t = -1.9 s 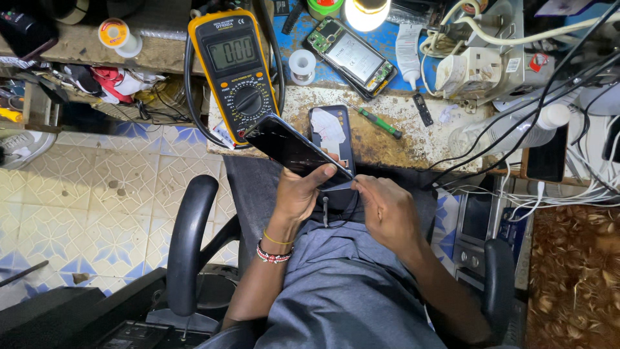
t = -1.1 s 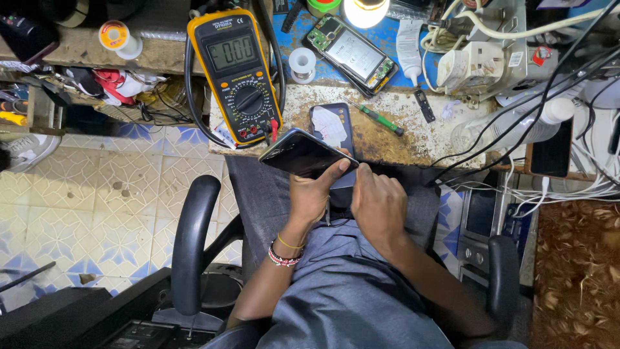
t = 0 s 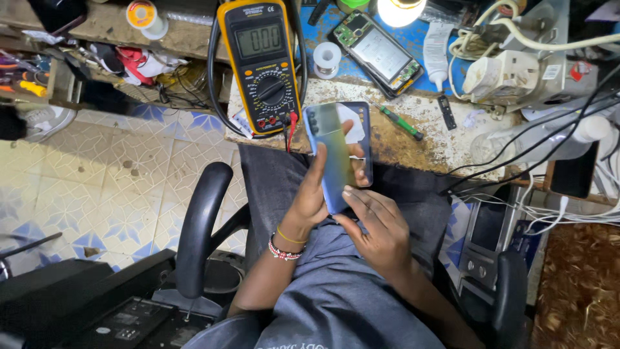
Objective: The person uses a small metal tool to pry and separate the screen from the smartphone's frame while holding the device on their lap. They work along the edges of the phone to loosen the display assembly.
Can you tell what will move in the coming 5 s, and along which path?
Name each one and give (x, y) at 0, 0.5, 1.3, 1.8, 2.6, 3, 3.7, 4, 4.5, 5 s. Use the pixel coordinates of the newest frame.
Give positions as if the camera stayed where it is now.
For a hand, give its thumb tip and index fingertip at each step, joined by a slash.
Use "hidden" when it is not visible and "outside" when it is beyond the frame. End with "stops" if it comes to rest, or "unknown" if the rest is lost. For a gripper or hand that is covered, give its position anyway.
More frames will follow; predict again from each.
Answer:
blue smartphone with cracked screen: (330, 158) (328, 160) (326, 182) (339, 182) (345, 185) (346, 187) (348, 176) (341, 187) (333, 203) (325, 208)
small thin metal pry tool: hidden (370, 202) (380, 194) (379, 195) (378, 195) (376, 192) hidden hidden hidden hidden
left hand: (322, 144)/(350, 124) (306, 144)/(348, 126) (331, 169)/(329, 151) (360, 193)/(358, 175) (367, 203)/(364, 183) (368, 200)/(365, 181) (366, 180)/(365, 167) (360, 191)/(357, 179) (350, 204)/(348, 195) (326, 202)/(328, 206)
right hand: (334, 211)/(341, 189) (337, 211)/(341, 193) (368, 208)/(354, 199) (393, 200)/(392, 192) (387, 202)/(375, 200) (390, 193)/(376, 195) (390, 178)/(374, 169) (376, 192)/(367, 180) (358, 205)/(355, 201) (348, 210)/(343, 207)

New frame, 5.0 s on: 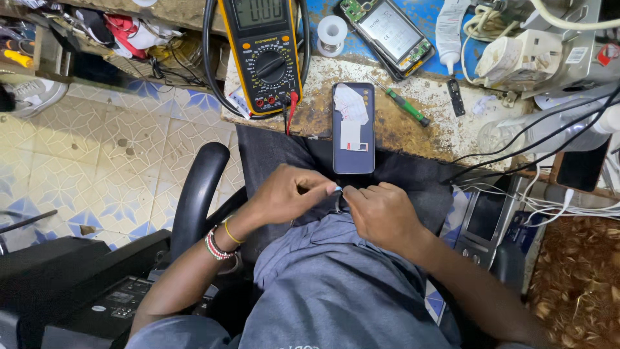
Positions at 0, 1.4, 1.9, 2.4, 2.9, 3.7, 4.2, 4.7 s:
blue smartphone with cracked screen: (327, 195) (317, 201) (308, 204) (319, 203) (318, 200) (280, 200) (275, 203) (282, 208)
left hand: (329, 188)/(330, 193) (314, 193)/(301, 200) (301, 199)/(302, 211) (317, 196)/(310, 204) (316, 196)/(316, 198) (270, 190)/(276, 184) (268, 195)/(272, 190) (275, 200)/(282, 195)
right hand: (350, 198)/(346, 195) (333, 203)/(332, 196) (329, 204)/(326, 195) (334, 203)/(338, 204) (331, 195)/(338, 201) (305, 201)/(300, 195) (294, 195)/(292, 190) (296, 197)/(294, 203)

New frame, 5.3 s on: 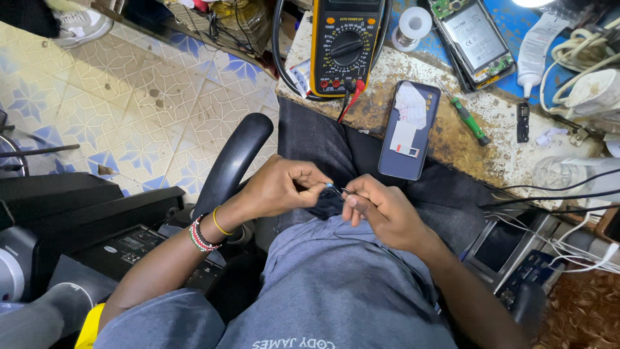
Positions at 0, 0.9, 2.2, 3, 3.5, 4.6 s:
blue smartphone with cracked screen: (327, 197) (329, 199) (332, 203) (342, 205) (339, 208) (343, 183)
small thin metal pry tool: (344, 191) (360, 206) hidden hidden hidden hidden
left hand: (322, 188)/(328, 185) (319, 188)/(325, 184) (325, 195)/(328, 194) (340, 205)/(346, 202) (344, 222)/(359, 198) (368, 203)/(343, 166)
right hand: (351, 198)/(344, 198) (363, 215)/(340, 221) (350, 197)/(349, 201) (362, 206)/(356, 212) (373, 205)/(369, 211) (395, 204)/(383, 195)

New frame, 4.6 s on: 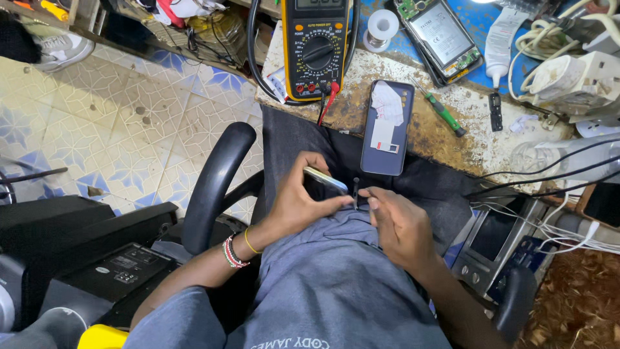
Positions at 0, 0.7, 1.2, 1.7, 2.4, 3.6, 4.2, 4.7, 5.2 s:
blue smartphone with cracked screen: (325, 182) (345, 195) (353, 186) (354, 189) stops
left hand: (350, 199)/(323, 166) (356, 208)/(344, 183) (363, 197)/(357, 173) (367, 201)/(359, 178) (366, 208)/(357, 180) (366, 207)/(359, 181) (364, 203)/(360, 181) (369, 205)/(369, 180) (357, 189)/(346, 204)
right hand: (374, 198)/(363, 190) (367, 209)/(368, 207) (369, 197)/(374, 193) (376, 196)/(378, 199) (377, 195)/(373, 199) (368, 201)/(371, 197) (364, 197)/(372, 188) (375, 194)/(380, 196) (368, 201)/(371, 194)

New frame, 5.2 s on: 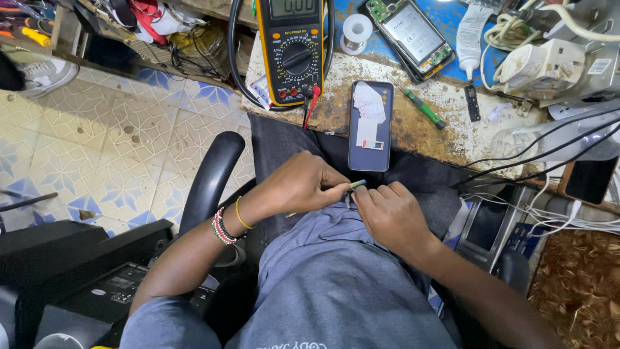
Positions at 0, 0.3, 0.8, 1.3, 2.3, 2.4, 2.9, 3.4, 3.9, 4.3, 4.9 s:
left hand: (344, 186)/(335, 202) (338, 191)/(341, 196) (328, 188)/(333, 198) (334, 188)/(348, 177) (335, 188)/(348, 178) (337, 190)/(349, 181) (336, 189)/(348, 180) (342, 189)/(351, 184) (341, 186)/(350, 180) (336, 190)/(346, 184) (342, 188)/(349, 183)
right hand: (356, 198)/(358, 191) (349, 201)/(353, 197) (340, 199)/(345, 194) (348, 195)/(354, 194) (359, 194)/(355, 187) (358, 193)/(355, 188) (360, 193)/(356, 188) (359, 194)/(357, 187) (361, 189)/(355, 182) (361, 193)/(355, 187) (358, 195)/(355, 188)

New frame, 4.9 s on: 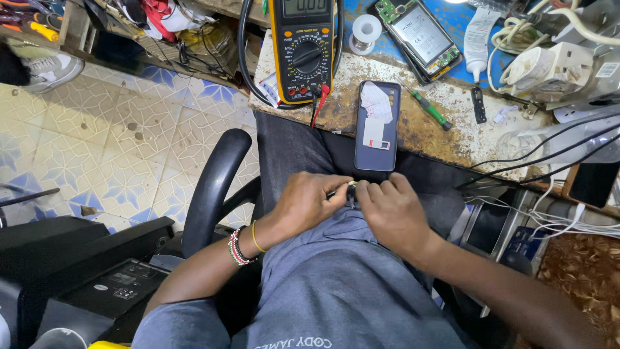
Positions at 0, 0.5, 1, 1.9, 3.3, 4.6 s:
blue smartphone with cracked screen: (344, 191) (346, 198) (342, 193) (366, 159) (357, 163) (360, 165)
left hand: (349, 186)/(356, 182) (353, 197)/(359, 193) (347, 190)/(356, 184) (387, 149)/(372, 121) (381, 160)/(371, 138) (387, 160)/(380, 138)
right hand: (364, 193)/(361, 187) (373, 199)/(367, 197) (364, 183)/(355, 180) (406, 201)/(393, 188) (413, 216)/(405, 216) (406, 216)/(397, 222)

